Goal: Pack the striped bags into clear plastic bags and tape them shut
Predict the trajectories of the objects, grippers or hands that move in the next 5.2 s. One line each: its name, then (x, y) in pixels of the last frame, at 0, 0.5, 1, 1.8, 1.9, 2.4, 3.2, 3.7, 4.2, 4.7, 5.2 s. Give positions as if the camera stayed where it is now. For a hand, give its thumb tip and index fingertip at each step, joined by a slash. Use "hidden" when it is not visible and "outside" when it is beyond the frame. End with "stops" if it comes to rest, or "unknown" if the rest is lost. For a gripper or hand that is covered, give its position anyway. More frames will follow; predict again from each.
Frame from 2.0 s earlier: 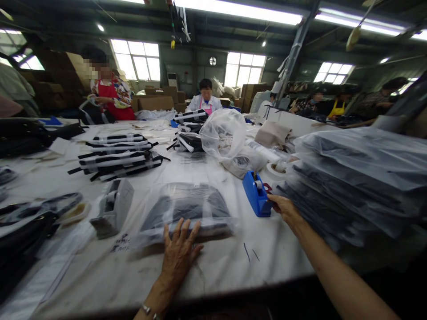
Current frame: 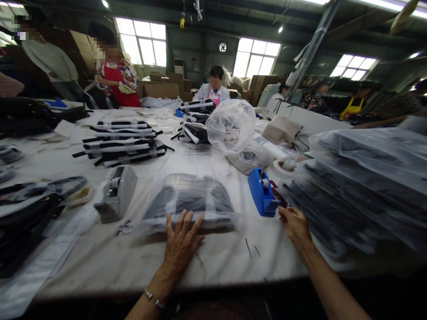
striped black bag in clear plastic: (189, 204) (185, 205) (180, 210) (186, 210) (189, 210) (181, 205) (186, 204) stops
left hand: (204, 233)/(203, 215) (204, 235)/(203, 216) (206, 237)/(203, 218) (206, 239)/(201, 218) (206, 239)/(201, 217) (204, 238)/(202, 217) (217, 237)/(214, 217) (212, 232)/(212, 218) (213, 233)/(214, 218) (210, 229)/(214, 216) (209, 229)/(214, 216)
right hand: (278, 206)/(288, 207) (281, 211)/(295, 209) (178, 219)/(178, 208) (167, 210)/(163, 197) (174, 196)/(170, 185) (220, 217)/(219, 221) (214, 214)/(214, 206) (227, 220)/(218, 215) (222, 218)/(217, 212) (268, 190)/(270, 186) (272, 191)/(276, 189)

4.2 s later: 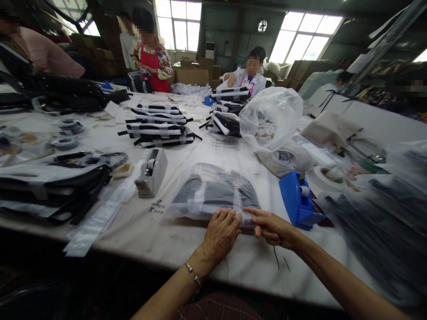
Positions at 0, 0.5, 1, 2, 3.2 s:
left hand: (240, 231)/(243, 216) (237, 226)/(243, 214) (236, 225)/(243, 214) (239, 228)/(243, 215) (229, 221)/(226, 202)
right hand: (252, 219)/(245, 210) (314, 201)/(316, 196) (317, 202)/(321, 200) (250, 219)/(237, 189) (240, 214)/(242, 179)

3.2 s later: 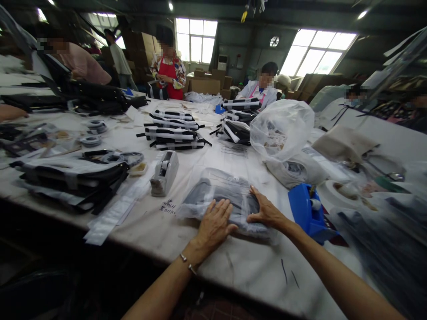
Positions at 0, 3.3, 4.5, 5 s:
left hand: (235, 226)/(233, 207) (257, 240)/(245, 243) (134, 238)/(131, 246) (131, 240)/(127, 256)
right hand: (247, 220)/(250, 186) outside/(415, 224) (208, 219)/(208, 219) (214, 218)/(213, 219)

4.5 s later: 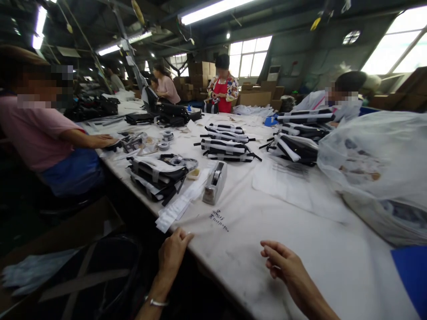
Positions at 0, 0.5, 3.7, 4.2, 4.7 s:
black bag with white stripes and coiled strap: (157, 167) (157, 167) (174, 154) (217, 133) (288, 194)
left hand: (188, 234)/(185, 241) (188, 236)/(182, 249) (158, 145)/(159, 147) (194, 103)/(197, 106) (334, 165)/(337, 152)

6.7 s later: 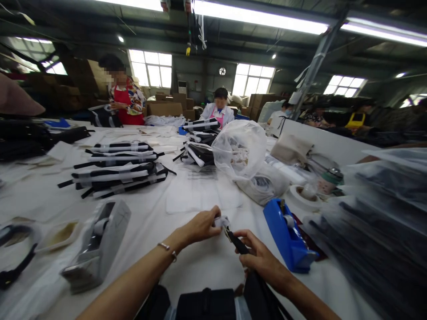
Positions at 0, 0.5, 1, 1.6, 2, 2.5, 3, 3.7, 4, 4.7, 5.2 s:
black bag with white stripes and coiled strap: (210, 304) (213, 310) (211, 311) (212, 309) (213, 303) (212, 290) (211, 295) outside outside outside (222, 317)
small clear plastic packet: hidden hidden hidden hidden hidden (259, 184) (260, 184) (232, 276) outside outside outside
left hand: (219, 229)/(221, 221) (213, 229)/(216, 227) (209, 227)/(221, 216) (209, 211)/(208, 211) (202, 267)/(212, 258) (199, 247)/(208, 246) (195, 252)/(206, 241) outside outside outside outside
right hand: (243, 260)/(235, 236) (235, 252)/(231, 244) (231, 246)/(225, 241) (217, 232)/(218, 232) (239, 222)/(233, 216) (259, 187)/(256, 185) (259, 183)/(260, 181) (231, 283)/(228, 286) outside outside outside

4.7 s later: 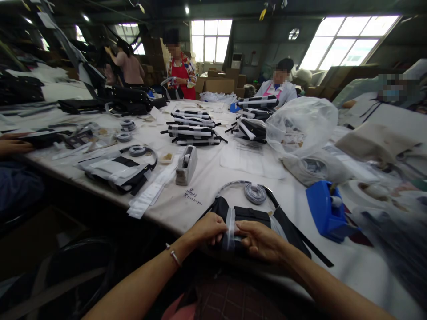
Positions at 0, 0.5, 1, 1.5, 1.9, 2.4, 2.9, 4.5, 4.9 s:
black bag with white stripes and coiled strap: (252, 229) (253, 228) (247, 236) (240, 219) (240, 219) (240, 219) (240, 219) hidden hidden
small packet with tan contents: (167, 158) (167, 158) (167, 158) (167, 158) (161, 152) (230, 166) (292, 182) hidden hidden
left hand: (226, 230)/(223, 234) (230, 226)/(224, 224) (228, 227)/(222, 229) (195, 178)/(194, 183) (161, 156)/(164, 155) (232, 169)/(233, 174) (239, 169)/(242, 167) (249, 170)/(247, 171) (248, 157)/(250, 159)
right hand: (235, 223)/(233, 227) (232, 218)/(229, 217) (266, 215)/(268, 219) (223, 185)/(218, 179) (224, 174)/(219, 163) (233, 176)/(230, 166) (293, 188)/(289, 187) unknown

